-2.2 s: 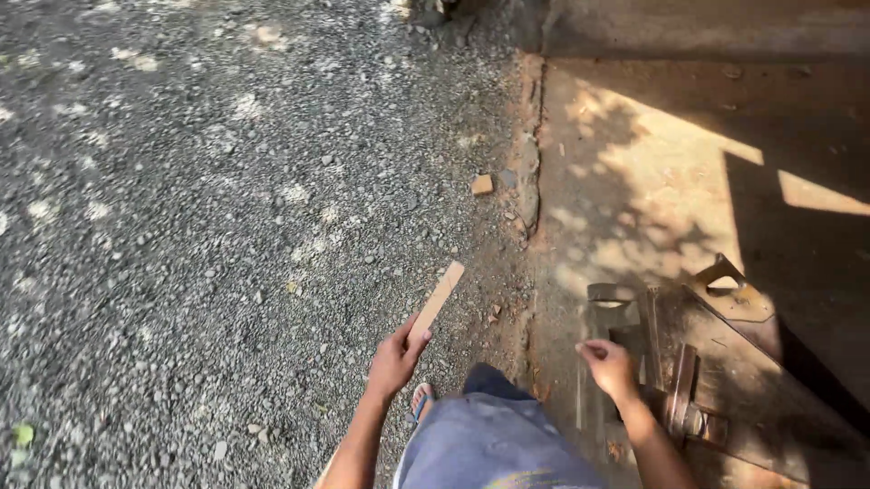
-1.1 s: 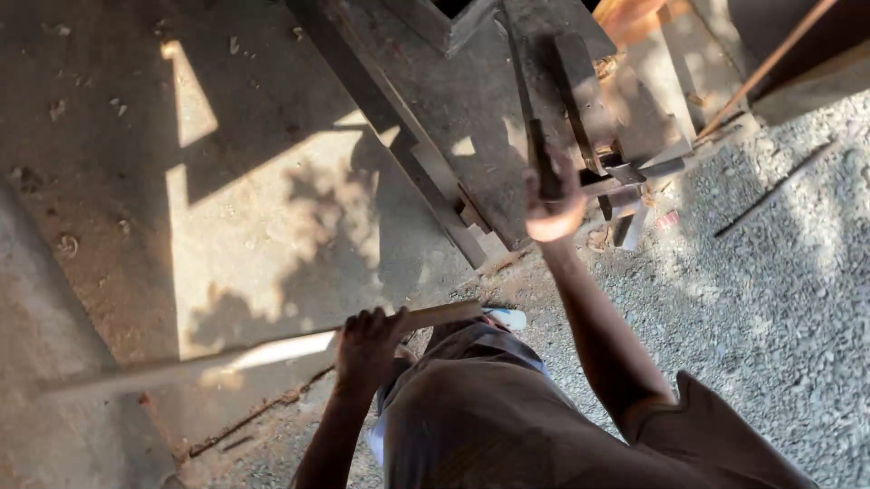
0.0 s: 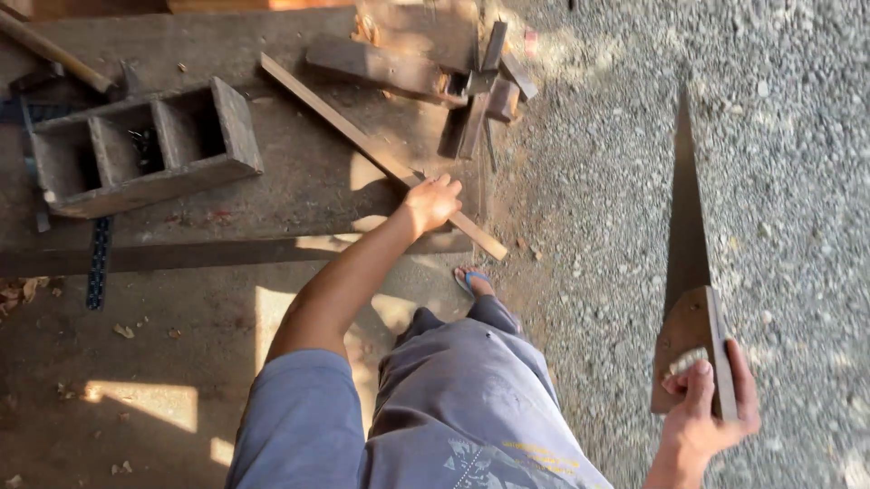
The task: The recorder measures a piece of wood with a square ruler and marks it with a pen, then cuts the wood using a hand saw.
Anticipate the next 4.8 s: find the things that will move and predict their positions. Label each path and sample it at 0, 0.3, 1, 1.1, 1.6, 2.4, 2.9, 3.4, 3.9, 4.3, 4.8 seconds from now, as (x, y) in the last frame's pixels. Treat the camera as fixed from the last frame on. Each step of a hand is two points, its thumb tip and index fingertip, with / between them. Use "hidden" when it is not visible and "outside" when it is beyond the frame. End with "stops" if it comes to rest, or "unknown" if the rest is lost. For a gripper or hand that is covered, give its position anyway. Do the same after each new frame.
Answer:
long thin wooden strip: (383, 158) (378, 152) (390, 155) (393, 150) (427, 210) (440, 179) (422, 199) (423, 168) (416, 142) (394, 146) (379, 145)
hand saw with wooden handle: (689, 265) (586, 325) (567, 379) (569, 379) (601, 375) (659, 382) (658, 367) (657, 357) (539, 314) (432, 346) (312, 369)
wooden box with three compartments: (143, 149) (143, 149) (143, 149) (143, 149) (143, 149) (143, 149) (143, 149) (143, 149) (143, 149) (143, 149) (116, 123)
left hand: (448, 210)/(448, 212) (460, 210)/(468, 208) (430, 186)/(455, 175) (434, 186)/(457, 179) (477, 209)/(503, 192) (465, 220)/(483, 219) (443, 242)/(464, 240) (450, 205)/(458, 203) (464, 232)/(487, 205) (462, 223)/(485, 207) (223, 191)/(241, 178)
right hand: (706, 364)/(726, 348) (610, 419)/(638, 400) (582, 460)/(610, 443) (583, 462)/(608, 447) (603, 454)/(626, 435) (652, 447)/(672, 430) (649, 436)/(668, 419) (634, 432)/(655, 419) (480, 392)/(506, 391) (351, 406)/(382, 414) (230, 441)/(264, 447)

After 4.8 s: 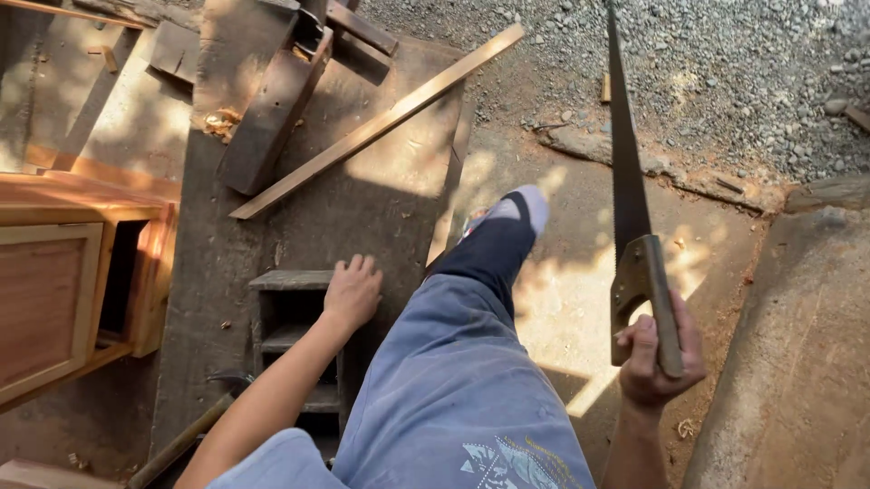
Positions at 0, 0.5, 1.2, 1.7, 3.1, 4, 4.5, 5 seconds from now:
long thin wooden strip: (381, 124) (381, 124) (297, 164) (302, 162) (506, 37) (504, 38) (504, 40) (332, 132)
hand saw with wooden handle: (631, 204) (623, 166) (518, 123) (501, 136) (514, 128) (497, 140) (496, 141) (497, 131)
wooden box with three compartments: (302, 364) (282, 391) hidden hidden hidden hidden hidden hidden
left hand: (376, 306)/(367, 288) (317, 301)/(313, 288) (482, 24)/(473, 28) (500, 33)/(483, 47) stops
right hand: (653, 319)/(665, 295) (645, 290)/(661, 261) (506, 217)/(534, 198) (488, 221)/(515, 205) (501, 207)/(528, 192) (491, 217)/(515, 200) (489, 217)/(514, 198) (492, 208)/(516, 190)

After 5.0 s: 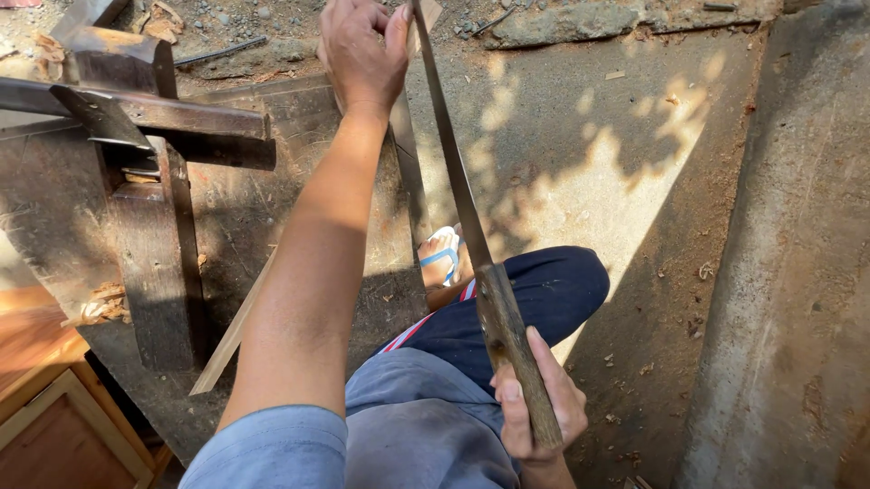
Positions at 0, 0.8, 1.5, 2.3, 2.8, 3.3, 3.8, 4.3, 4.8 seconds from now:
long thin wooden strip: (256, 292) (258, 287) (418, 31) (417, 31) (252, 300) (307, 204) (306, 212) (308, 213) (310, 205)
hand saw with wooden handle: (474, 234) (455, 152) (475, 213) (463, 131) (444, 118) (455, 122) (455, 141) (436, 98) (437, 76)
left hand: (404, 7)/(388, 43) (403, 14)/(390, 43) (404, 8)/(389, 40) (405, 9)/(389, 39) (405, 6)/(391, 34) (402, 93)/(376, 62) (399, 101)/(378, 72) (396, 106)/(376, 74) (398, 98)/(377, 70)
right hand: (516, 378)/(535, 328) (490, 291)/(516, 244) (513, 358)/(533, 311) (485, 279)/(513, 225) (471, 257)/(499, 210) (475, 276)/(506, 213) (469, 280)/(497, 220) (460, 224)/(486, 168) (459, 203)/(482, 148)

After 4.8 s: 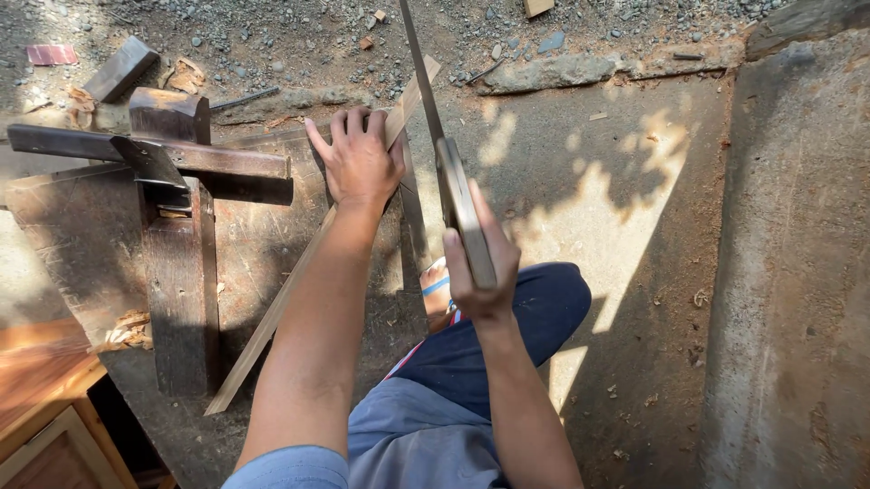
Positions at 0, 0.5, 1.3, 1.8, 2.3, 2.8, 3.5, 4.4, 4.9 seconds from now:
long thin wooden strip: (321, 236) (320, 236) (323, 221) (391, 119) (391, 122) (394, 120) stops
hand saw with wooden handle: (435, 125) (441, 121) (466, 254) (469, 258) (459, 235) (460, 212) (474, 281) (460, 196) (447, 129)
right hand: (455, 231)/(474, 183) (455, 232)/(476, 182) (490, 375)/(511, 326) (491, 373)/(512, 326) (478, 339)/(499, 294) (475, 328)/(498, 282) (495, 397)/(516, 351) (471, 297)/(490, 253) (460, 242)/(485, 200)

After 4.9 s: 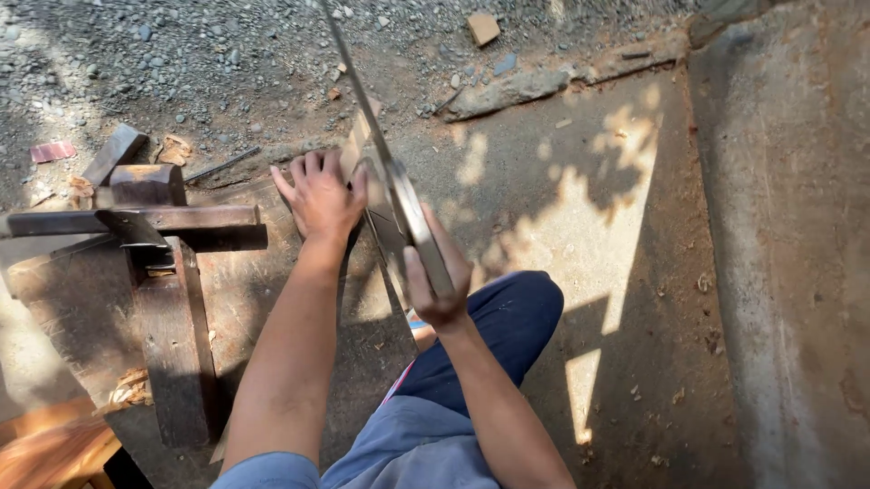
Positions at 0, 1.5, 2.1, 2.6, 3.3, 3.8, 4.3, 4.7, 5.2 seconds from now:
hand saw with wooden handle: (383, 149) (401, 191) (384, 138) (381, 136) (416, 227) (412, 230) (404, 202) (382, 133) (382, 138)
right hand: (413, 248)/(429, 206) (419, 266)/(433, 227) (407, 229)/(418, 185) (405, 229)/(414, 184) (444, 323)/(458, 277) (440, 326)/(453, 278) (430, 294)/(440, 252) (403, 220)/(412, 180) (407, 222)/(419, 185)

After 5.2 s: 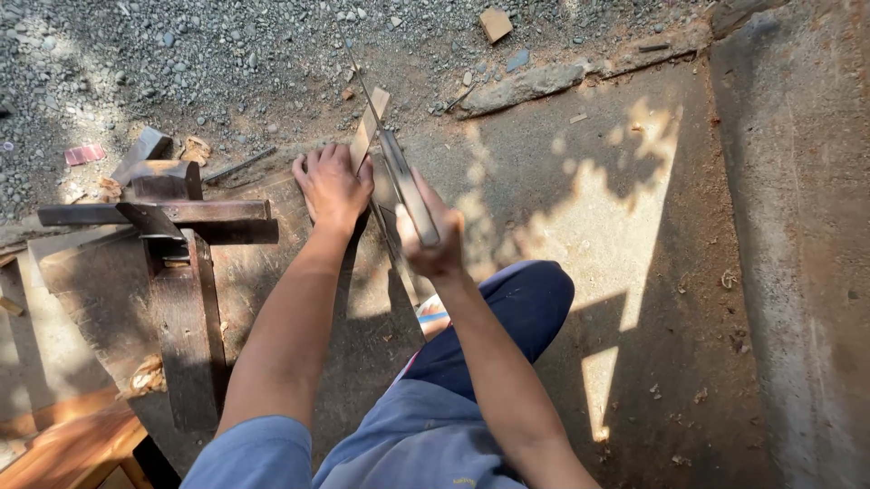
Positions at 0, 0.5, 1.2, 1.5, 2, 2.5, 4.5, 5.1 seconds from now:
hand saw with wooden handle: (383, 133) (393, 151) (373, 138) (419, 240) (409, 205) (403, 178) (450, 292) (440, 261)
right hand: (410, 216)/(421, 179) (417, 228)/(424, 186) (403, 216)/(413, 172) (450, 339)/(463, 291) (434, 292)/(444, 246) (427, 266)/(441, 221) (476, 371)/(489, 331) (464, 339)/(477, 299)

